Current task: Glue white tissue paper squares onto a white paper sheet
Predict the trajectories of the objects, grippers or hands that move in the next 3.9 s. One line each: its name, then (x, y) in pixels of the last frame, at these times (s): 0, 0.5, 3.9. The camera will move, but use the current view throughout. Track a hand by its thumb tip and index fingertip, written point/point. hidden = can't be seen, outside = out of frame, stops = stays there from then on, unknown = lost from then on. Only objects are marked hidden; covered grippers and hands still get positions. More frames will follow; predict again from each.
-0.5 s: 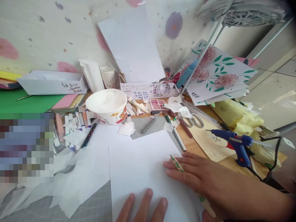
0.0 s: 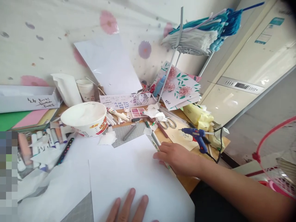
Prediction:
green patterned tweezers: (162, 159) (154, 161) (172, 152)
right hand: (161, 162)/(157, 161) (155, 164)/(154, 168) (173, 149)/(166, 150)

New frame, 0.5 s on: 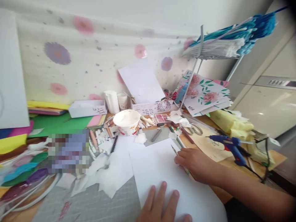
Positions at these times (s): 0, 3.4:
green patterned tweezers: (182, 162) (200, 156)
right hand: (183, 165)/(182, 168) (201, 154)/(193, 153)

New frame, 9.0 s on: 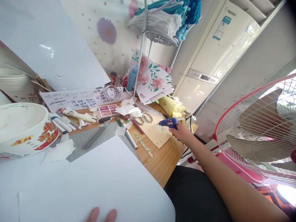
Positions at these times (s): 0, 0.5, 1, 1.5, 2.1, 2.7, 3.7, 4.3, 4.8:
blue hot glue gun: (170, 124) (171, 126) (164, 146) (143, 186) (138, 188) (137, 184) (127, 191) (129, 187) (129, 188)
right hand: (170, 129)/(171, 130) (171, 131)/(173, 132) (162, 157)/(160, 156) (135, 217)/(134, 202) (130, 219)/(131, 209) (130, 213)/(131, 199) outside/(124, 211) (125, 215)/(126, 205) (123, 216)/(124, 206)

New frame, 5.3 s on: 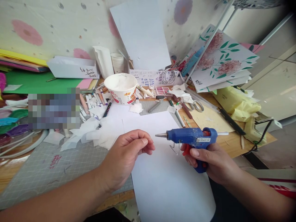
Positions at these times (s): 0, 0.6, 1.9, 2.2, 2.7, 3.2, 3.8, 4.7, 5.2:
blue hot glue gun: (193, 139) (195, 137) (198, 137) (199, 137) (201, 136) (212, 140) (206, 138) (163, 136) (164, 136)
left hand: (149, 140)/(153, 146) (154, 145)/(153, 146) (152, 143)/(153, 148) (150, 138)/(147, 150) (152, 139)/(155, 152) outside (155, 154)/(153, 159) (149, 138)/(148, 141) (145, 135)/(148, 140)
right hand: (190, 150)/(184, 149) (192, 150)/(186, 149) (195, 148)/(188, 149) (197, 148)/(189, 149) (199, 149)/(190, 149) (210, 152)/(200, 151) (205, 151)/(196, 151) (157, 147)/(161, 157) (158, 149)/(161, 160)

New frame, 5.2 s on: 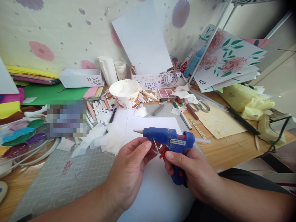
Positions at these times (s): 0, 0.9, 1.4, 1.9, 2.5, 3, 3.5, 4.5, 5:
blue hot glue gun: (170, 140) (175, 138) (182, 136) (179, 144) (179, 147) (177, 143) (179, 143) (177, 143) (177, 148)
left hand: (151, 139)/(155, 145) (162, 150)/(163, 147) (155, 151)/(153, 148) (151, 148)/(153, 152) (146, 153)/(148, 159) (143, 152)/(147, 159) (150, 147)/(152, 150) (144, 151)/(149, 155) (144, 152)/(148, 160)
right hand: (165, 154)/(169, 165) (171, 142)/(174, 158) (175, 143)/(179, 155) (169, 153)/(172, 159) (168, 158)/(165, 159) (170, 150)/(172, 167) (171, 149)/(172, 165) (171, 148)/(169, 162) (170, 156)/(171, 171)

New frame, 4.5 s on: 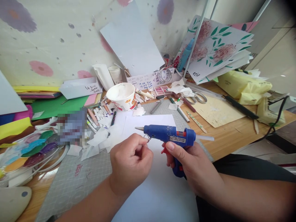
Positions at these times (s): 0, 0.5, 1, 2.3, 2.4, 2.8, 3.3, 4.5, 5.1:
blue hot glue gun: (171, 136) (171, 141) (175, 135) (179, 133) (178, 133) (180, 133) (190, 115) (180, 135) (173, 140)
left hand: (142, 147)/(147, 150) (142, 147)/(146, 154) (147, 147)/(150, 144) (152, 138)/(152, 144) (151, 138)/(151, 145) (150, 134)/(149, 146) (178, 210)/outside (153, 152)/(161, 149) (156, 155)/(162, 158)
right hand: (165, 141)/(166, 154) (165, 148)/(168, 161) (169, 141)/(169, 153) (173, 139)/(173, 149) (172, 139)/(173, 150) (174, 139)/(173, 149) (191, 116)/(189, 133) (178, 139)/(178, 155) (170, 148)/(173, 167)

